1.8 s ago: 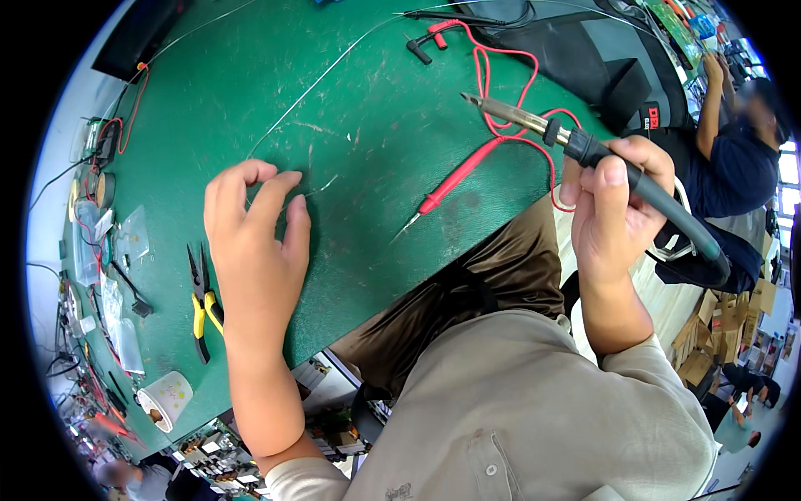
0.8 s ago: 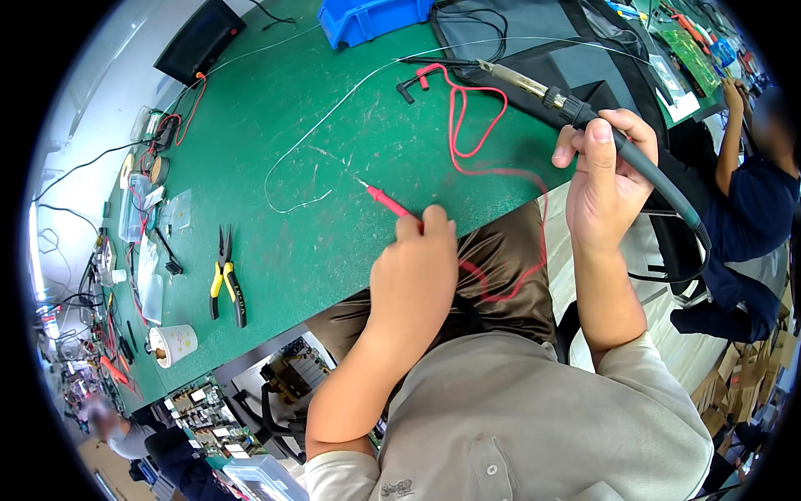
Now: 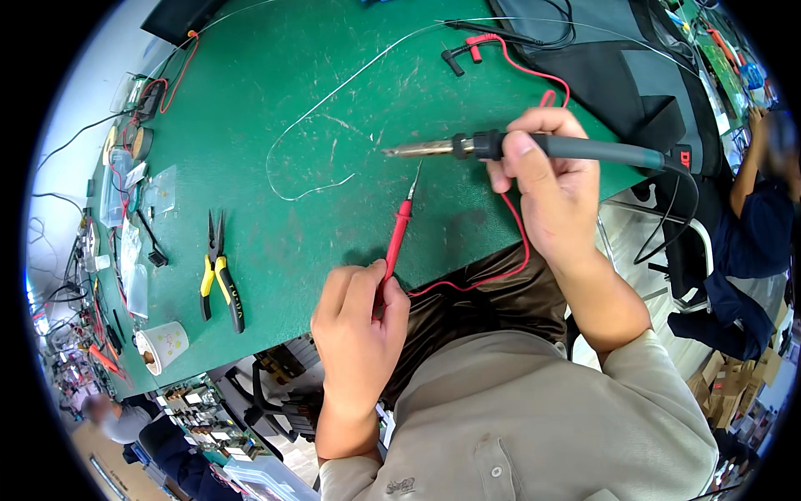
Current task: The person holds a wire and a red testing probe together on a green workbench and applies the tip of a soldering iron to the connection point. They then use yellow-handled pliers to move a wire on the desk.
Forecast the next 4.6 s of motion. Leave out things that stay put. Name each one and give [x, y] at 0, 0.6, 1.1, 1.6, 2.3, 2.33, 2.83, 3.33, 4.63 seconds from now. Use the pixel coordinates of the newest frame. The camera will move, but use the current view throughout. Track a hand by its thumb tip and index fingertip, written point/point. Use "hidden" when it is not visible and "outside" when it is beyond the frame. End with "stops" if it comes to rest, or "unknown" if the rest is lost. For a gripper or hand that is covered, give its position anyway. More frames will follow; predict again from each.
grey soldering iron: [513, 145] [524, 176] [523, 172] [525, 169] [521, 171] [522, 170] [521, 170] [522, 171] [530, 155]
right hand: [514, 138]/[513, 129] [539, 166]/[539, 156] [522, 167]/[527, 159] [525, 164]/[528, 158] [518, 166]/[524, 159] [518, 165]/[523, 159] [514, 166]/[523, 162] [514, 167]/[523, 160] [543, 148]/[542, 145]

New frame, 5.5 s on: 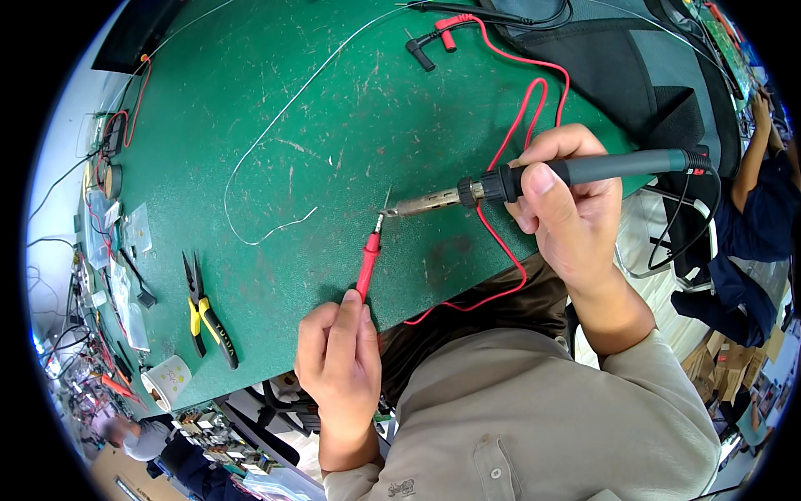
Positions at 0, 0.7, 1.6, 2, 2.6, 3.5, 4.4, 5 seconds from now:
grey soldering iron: [522, 179] [524, 177] [523, 178] [523, 178] [500, 199] [496, 205] [501, 201] [510, 193]
left hand: [362, 311]/[352, 295] [352, 311]/[337, 287] stops

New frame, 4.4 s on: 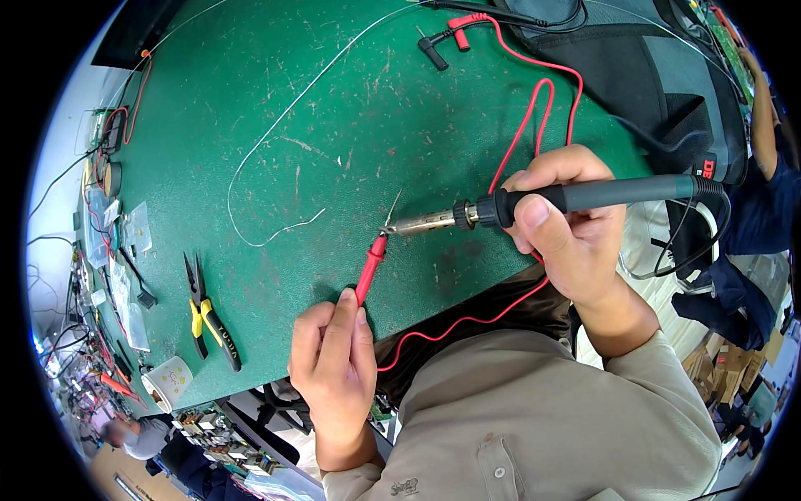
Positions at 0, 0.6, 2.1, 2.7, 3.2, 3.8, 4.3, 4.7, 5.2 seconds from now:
grey soldering iron: [517, 205] [526, 199] [510, 209] [516, 204] [510, 209] [529, 193] [530, 191] [531, 189] [536, 190]
right hand: [515, 207]/[525, 187] [527, 193]/[537, 179] [504, 212]/[516, 196] [515, 204]/[525, 184] [505, 213]/[517, 192] [537, 189]/[539, 175] [541, 183]/[539, 174] [541, 181]/[542, 170] [548, 185]/[548, 169]

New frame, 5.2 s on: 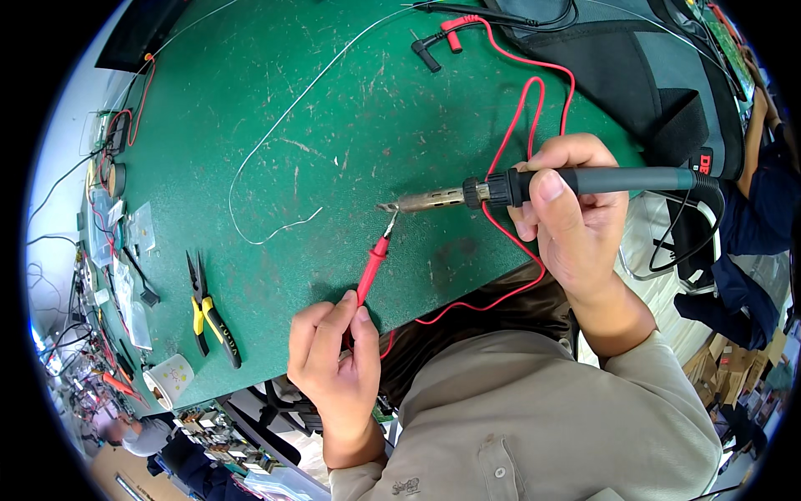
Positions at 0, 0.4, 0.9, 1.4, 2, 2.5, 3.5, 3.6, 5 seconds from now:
grey soldering iron: [527, 187] [530, 187] [534, 191] [541, 198] [551, 192] [551, 187] [528, 206] [528, 206] [540, 188]
red test probe with lead: [372, 269] [374, 271] [381, 271] [384, 272] [390, 275] [387, 275] [381, 271] [380, 271] [367, 264]
left hand: [354, 313]/[348, 295] [357, 315]/[352, 297] [362, 319]/[361, 303] [367, 322]/[368, 309] [370, 325]/[373, 313] [367, 323]/[371, 310] [361, 318]/[360, 302] [361, 318]/[360, 302] [359, 314]/[348, 289]
right hand: [538, 181]/[539, 166] [544, 181]/[546, 165] [546, 180]/[548, 174] [551, 186]/[553, 182] [563, 175]/[562, 172] [564, 173]/[563, 168] [523, 193]/[535, 192] [523, 194]/[535, 192] [551, 180]/[553, 174]

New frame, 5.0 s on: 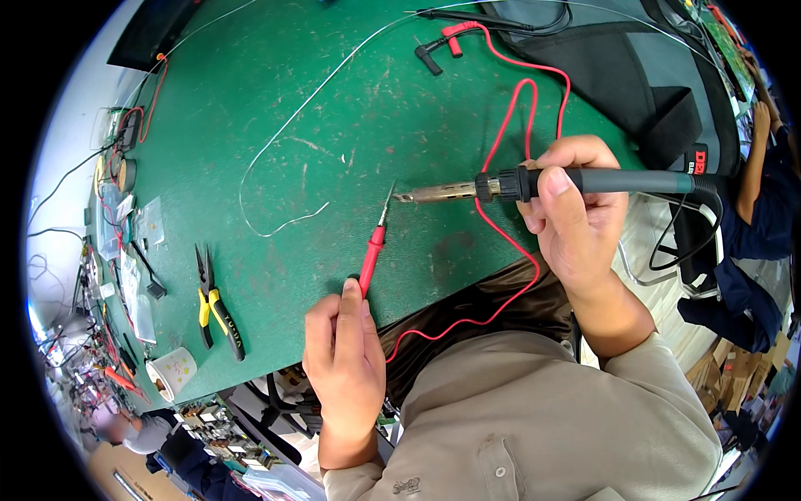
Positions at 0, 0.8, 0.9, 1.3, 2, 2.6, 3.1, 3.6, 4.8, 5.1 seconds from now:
grey soldering iron: [536, 183] [555, 160] [555, 159] [557, 159] [539, 151] [541, 158] [543, 163] [514, 204] [491, 208] [493, 205]
red test probe with lead: [370, 259] [291, 257] [296, 254] [310, 257] [312, 249] [310, 262] [341, 254] [357, 256] stops
left hand: [362, 308]/[352, 282] [309, 280]/[316, 261] [311, 280]/[320, 263] [327, 286]/[324, 269] [338, 284]/[317, 264] [341, 292]/[324, 280] [340, 291]/[329, 274] [344, 294]/[340, 278] stops
right hand: [546, 174]/[548, 169] [571, 163]/[571, 142] [572, 162]/[572, 141] [570, 166]/[569, 139] [563, 174]/[553, 135] unknown

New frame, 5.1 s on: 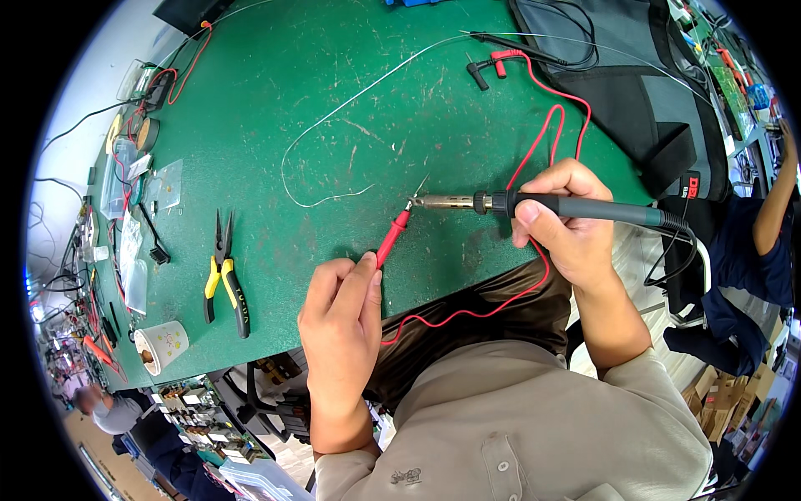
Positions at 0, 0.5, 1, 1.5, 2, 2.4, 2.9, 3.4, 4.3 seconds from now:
grey soldering iron: [524, 204] [533, 196] [530, 200] [525, 186] [522, 192] [520, 197] [517, 204] [525, 196] [527, 192]
right hand: [518, 207]/[530, 196] [528, 199]/[540, 190] [525, 201]/[535, 192] [519, 183]/[531, 182] unknown

